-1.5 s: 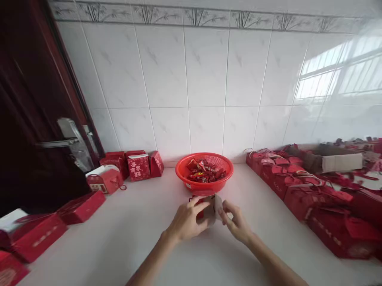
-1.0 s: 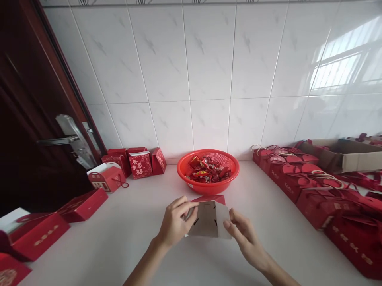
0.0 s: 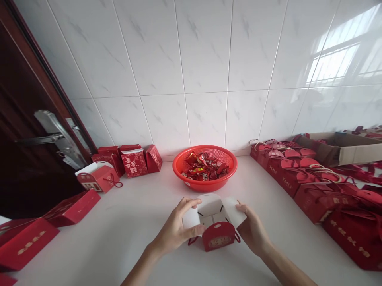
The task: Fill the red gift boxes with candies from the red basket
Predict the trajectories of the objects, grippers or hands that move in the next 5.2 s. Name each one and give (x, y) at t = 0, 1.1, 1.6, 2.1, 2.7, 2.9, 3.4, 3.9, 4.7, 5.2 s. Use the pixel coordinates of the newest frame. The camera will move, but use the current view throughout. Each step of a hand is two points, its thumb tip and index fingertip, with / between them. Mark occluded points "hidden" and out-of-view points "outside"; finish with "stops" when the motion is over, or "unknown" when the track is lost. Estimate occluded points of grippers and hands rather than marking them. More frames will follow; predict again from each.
red plastic basket: (205, 168) (205, 168) (205, 168) (206, 167) (206, 166) (206, 166) (202, 165) (203, 158) stops
left hand: (205, 227)/(203, 202) (198, 183)/(201, 185) (205, 187)/(207, 182) (211, 181)/(209, 179) (208, 188)/(208, 185) (207, 189)/(208, 183) (204, 183)/(204, 176) (203, 172)/(205, 164) (210, 167)/(206, 157) (203, 160)/(205, 162)
right hand: (234, 205)/(230, 206) (205, 167)/(208, 168) (207, 178)/(206, 176) (209, 176)/(206, 175) (210, 180)/(206, 177) (210, 181)/(206, 177) (209, 181)/(203, 173) (209, 171)/(203, 164) (204, 161)/(203, 160) (204, 162)/(205, 165)

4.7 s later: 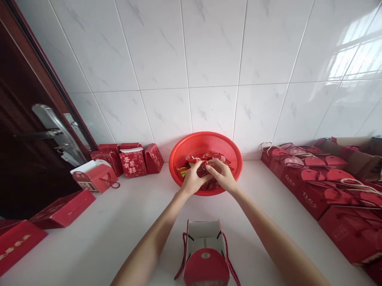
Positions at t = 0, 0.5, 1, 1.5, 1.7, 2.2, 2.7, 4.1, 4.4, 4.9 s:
bunch of red candy packets: hidden hidden (212, 165) (213, 165) (217, 162) (217, 165) (218, 163) (215, 170) (219, 166) (225, 166)
left hand: (214, 174)/(209, 161) (206, 165)/(208, 166) (207, 171)/(209, 164) (207, 169)/(205, 165) (204, 166)/(203, 162) (205, 180)/(212, 173) (205, 191)/(210, 188) (208, 170)/(211, 166) (200, 168)/(208, 169) (205, 192)/(210, 184)
right hand: (206, 166)/(206, 165) (206, 168)/(207, 171) (214, 160)/(215, 164) (215, 159)/(217, 163) (216, 160)/(219, 157) (215, 163)/(214, 164) (215, 166)/(214, 163) (204, 173)/(205, 169) (210, 166)/(212, 164) (217, 162)/(220, 163)

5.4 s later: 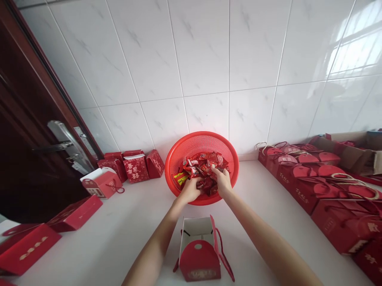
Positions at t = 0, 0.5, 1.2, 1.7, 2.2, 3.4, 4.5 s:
red plastic basket: (202, 168) (201, 168) (200, 167) (201, 168) (201, 167) (199, 184) (199, 184)
bunch of red candy packets: (218, 169) (218, 168) (214, 171) (212, 173) (212, 173) (211, 171) (195, 185)
right hand: (210, 166)/(212, 167) (211, 165)/(212, 166) (207, 169)/(207, 170) (206, 172)/(206, 171) (206, 172)/(206, 171) (206, 166)/(209, 167) (204, 174)/(206, 177)

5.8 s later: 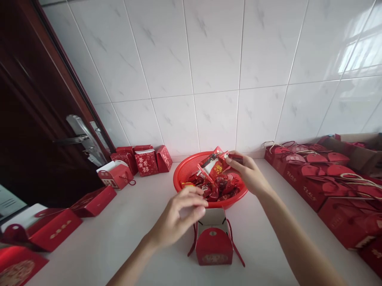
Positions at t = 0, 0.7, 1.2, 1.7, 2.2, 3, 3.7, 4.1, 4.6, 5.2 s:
red gift box with red cord handles: (213, 238) (213, 248) (212, 249) (212, 250) (212, 251) (212, 250) (217, 250) (221, 248) (223, 250) (219, 240)
bunch of red candy packets: (215, 164) (208, 208) (209, 205) (218, 213) (211, 237) (210, 242) hidden hidden hidden hidden
left hand: (204, 206)/(208, 206) (208, 238)/(215, 218) (210, 257)/(210, 211) (210, 261)/(209, 208) (211, 261)/(212, 211) (211, 259)/(211, 216) (216, 246)/(216, 210) (211, 227)/(220, 212) (217, 235)/(221, 229) (214, 227)/(214, 218)
right hand: (223, 159)/(222, 160) (217, 204)/(214, 210) (216, 203)/(216, 212) (225, 209)/(223, 218) (211, 224)/(206, 229) (200, 229)/(195, 228) (219, 242)/(210, 219) (227, 226)/(228, 215) (233, 217)/(230, 217) (242, 220)/(245, 227)

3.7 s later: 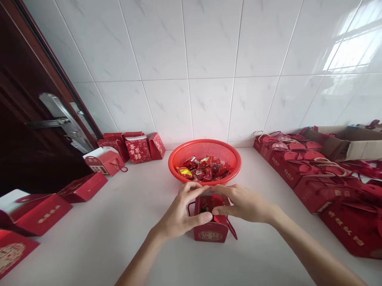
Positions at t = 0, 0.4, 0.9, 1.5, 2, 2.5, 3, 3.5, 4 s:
red gift box with red cord handles: (211, 219) (214, 220) (216, 222) (212, 214) (210, 213) (212, 216) (224, 225) (234, 212) (239, 215)
left hand: (211, 214)/(210, 187) (206, 201)/(214, 188) (211, 206)/(214, 203) (208, 201)/(208, 194) (192, 194)/(191, 200) (190, 193)/(193, 188) (220, 190)/(225, 170) (224, 195)/(225, 186) (231, 204)/(233, 206)
right hand: (213, 211)/(204, 195) (220, 200)/(220, 192) (225, 193)/(222, 194) (233, 194)/(235, 200) (221, 206)/(215, 204) (221, 205)/(216, 205) (211, 184)/(221, 192) (230, 181)/(236, 185) (241, 192)/(241, 195)

